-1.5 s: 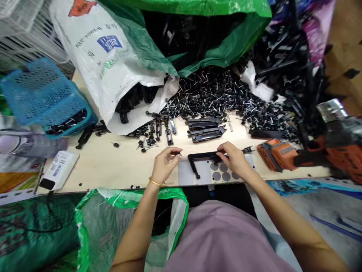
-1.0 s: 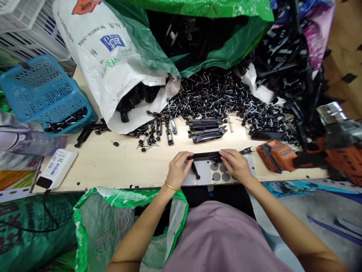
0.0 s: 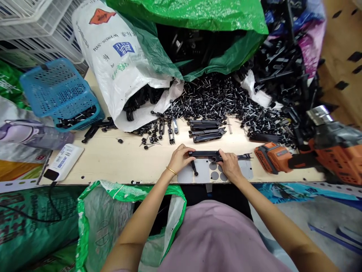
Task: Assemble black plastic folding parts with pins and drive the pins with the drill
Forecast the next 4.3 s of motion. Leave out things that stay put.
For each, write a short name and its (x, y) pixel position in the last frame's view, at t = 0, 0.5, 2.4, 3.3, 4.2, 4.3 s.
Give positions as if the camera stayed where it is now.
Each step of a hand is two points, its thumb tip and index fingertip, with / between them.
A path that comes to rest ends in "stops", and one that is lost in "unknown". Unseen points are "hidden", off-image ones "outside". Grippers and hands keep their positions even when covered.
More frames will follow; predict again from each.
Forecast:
black folding arm assembly: (205, 154) (207, 155) (218, 164) (209, 143) (205, 145) (205, 145)
left hand: (196, 158)/(195, 150) (193, 156)/(195, 146) (228, 172)/(226, 152) (217, 134)/(213, 121) (200, 118)/(199, 111) (175, 112)/(175, 107)
right hand: (219, 161)/(221, 150) (221, 162)/(218, 153) (230, 153)/(231, 142) (248, 101)/(255, 94) unknown

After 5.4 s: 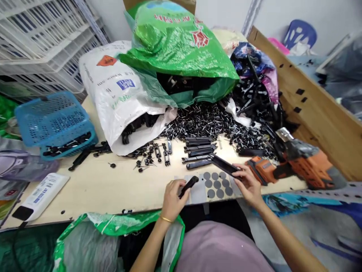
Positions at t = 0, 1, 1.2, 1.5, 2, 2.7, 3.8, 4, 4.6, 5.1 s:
black plastic channel bar: (226, 166) (230, 180) (232, 187) (227, 189) (217, 180) (213, 179) (211, 177) stops
short black plastic link: (188, 186) (202, 184) (204, 181) (204, 182) (203, 182) (205, 177) stops
left hand: (185, 185)/(184, 184) (202, 187)/(202, 182) (206, 184)/(206, 178) (206, 182)/(206, 177) (205, 182)/(203, 177) (206, 180)/(205, 173) (206, 177)/(204, 170) stops
right hand: (235, 177)/(233, 173) (234, 180)/(237, 172) (239, 187)/(240, 184) (240, 197)/(233, 187) (216, 184)/(214, 176) (214, 183)/(209, 171) (213, 181)/(205, 168) (212, 179)/(204, 166) (211, 180)/(202, 166) (209, 180)/(202, 166)

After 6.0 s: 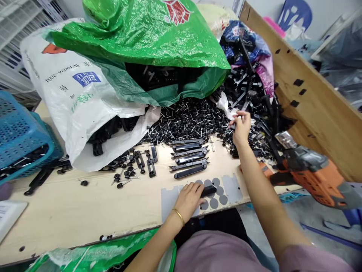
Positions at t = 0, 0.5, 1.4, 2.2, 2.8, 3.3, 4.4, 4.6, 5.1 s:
black plastic channel bar: (204, 192) (199, 197) (207, 200) (207, 201) (209, 206) (202, 190) (202, 190) (202, 189) (199, 188)
short black plastic link: (189, 199) (188, 213) (216, 251) (217, 253) (215, 259) (190, 229) hidden hidden hidden
black forked plastic arm: (240, 118) (238, 192) (231, 176) (226, 174) (228, 180) (224, 181) (228, 185) (227, 184) (221, 186)
left hand: (204, 201)/(205, 187) (225, 213)/(219, 199) (203, 207)/(203, 193) (200, 211)/(203, 194) (200, 216)/(205, 199) (195, 197)/(200, 188) (202, 195)/(206, 185) (203, 195)/(206, 185) (195, 192)/(199, 180)
right hand: (238, 120)/(239, 115) (255, 218)/(237, 199) (222, 180)/(215, 186) (216, 180)/(219, 191) (217, 182)/(221, 195) (217, 187)/(215, 195) (211, 197)/(209, 184) (210, 198)/(208, 184) (219, 138)/(217, 136)

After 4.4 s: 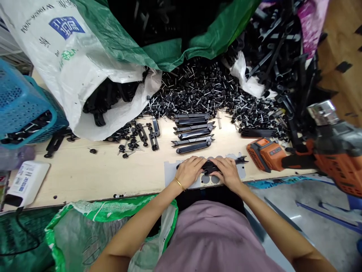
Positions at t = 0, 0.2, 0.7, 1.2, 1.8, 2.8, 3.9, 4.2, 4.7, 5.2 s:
black plastic channel bar: (203, 165) (203, 164) (199, 163) (193, 161) (193, 162) (194, 162) (195, 161) (200, 160) stops
short black plastic link: hidden hidden hidden (179, 177) (180, 177) (181, 178) (179, 176) (178, 173) (177, 168) (179, 172)
black forked plastic arm: (230, 162) (230, 161) (223, 163) (220, 163) (223, 162) (224, 163) (228, 164) stops
black-headed metal pin: hidden hidden (226, 110) (228, 142) (209, 159) hidden hidden hidden hidden hidden
black-headed metal pin: hidden hidden hidden (164, 109) (156, 128) hidden hidden hidden hidden hidden
left hand: (203, 170)/(207, 160) (203, 169)/(207, 161) (195, 166)/(200, 155) (165, 116)/(165, 106) (158, 133)/(157, 126) (178, 170)/(178, 162) (182, 169)/(180, 160) (197, 168)/(201, 158) (195, 162)/(203, 155) (198, 161)/(202, 153)
right hand: (211, 172)/(210, 160) (211, 173)/(210, 160) (227, 113)/(225, 110) (232, 145)/(226, 139) (220, 162)/(209, 162) (215, 166)/(212, 160) (214, 166)/(211, 158) (211, 165)/(209, 155) stops

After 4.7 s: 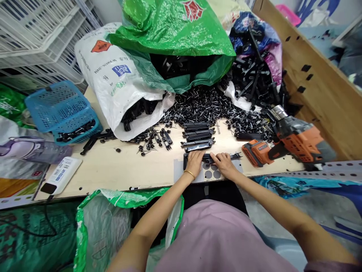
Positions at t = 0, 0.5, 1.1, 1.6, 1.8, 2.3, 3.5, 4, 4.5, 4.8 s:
black plastic channel bar: (204, 157) (205, 159) (200, 158) (202, 184) (201, 186) (199, 188) (202, 172) (200, 178) (206, 180) (203, 175)
short black plastic link: (185, 164) (186, 168) (202, 192) (211, 213) (213, 213) (214, 217) hidden hidden (200, 203) (204, 201)
black forked plastic arm: (227, 158) (227, 160) (217, 138) (216, 151) (218, 153) (208, 150) (230, 152) (227, 153) (211, 151) (227, 148)
left hand: (200, 159)/(206, 152) (202, 157)/(205, 151) (202, 164)/(202, 156) (195, 171)/(209, 173) (196, 177)/(205, 169) (191, 174)/(204, 169) (211, 179)/(209, 164) (213, 189)/(207, 166) (211, 186)/(213, 174) (210, 182)/(212, 172)
right hand: (214, 162)/(210, 153) (214, 162)/(211, 152) (224, 150)/(224, 143) (208, 163)/(204, 166) (207, 162)/(203, 169) (199, 159)/(203, 172) (214, 155)/(214, 166) (208, 161)/(211, 171) (205, 143)/(210, 154) (222, 141)/(222, 153)

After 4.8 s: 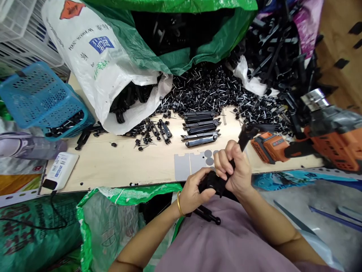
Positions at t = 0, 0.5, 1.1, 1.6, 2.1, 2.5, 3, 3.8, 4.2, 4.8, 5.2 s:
black plastic channel bar: (207, 184) (203, 182) (202, 156) (199, 177) (203, 189) (197, 200) (186, 196) (197, 155) (202, 155) stops
short black plastic link: (208, 216) (193, 204) (178, 189) (167, 180) hidden hidden hidden hidden hidden hidden hidden
black forked plastic arm: (238, 150) (225, 153) (234, 155) (215, 160) (211, 195) (206, 205) (180, 208) (207, 150) (202, 149) stops
black plastic channel bar: hidden hidden hidden hidden hidden hidden hidden hidden hidden (217, 69) (229, 118)
left hand: (216, 193)/(217, 176) (211, 203)/(215, 173) (199, 197)/(202, 162) (197, 177)/(201, 163) (205, 207)/(198, 190) (196, 215)/(198, 206) (174, 219)/(186, 183) (220, 158)/(220, 150) (212, 156)/(214, 139) (144, 103)/(137, 96) (136, 104)/(133, 102)
right hand: (233, 146)/(232, 160) (221, 146)/(224, 158) (250, 128)/(241, 142) (220, 149)/(216, 155) (215, 201)/(222, 193) (204, 226)/(213, 222) (193, 227)/(199, 212) (244, 141)/(242, 137) (205, 85)/(204, 82) (212, 72)/(216, 65) (239, 127)/(244, 123)

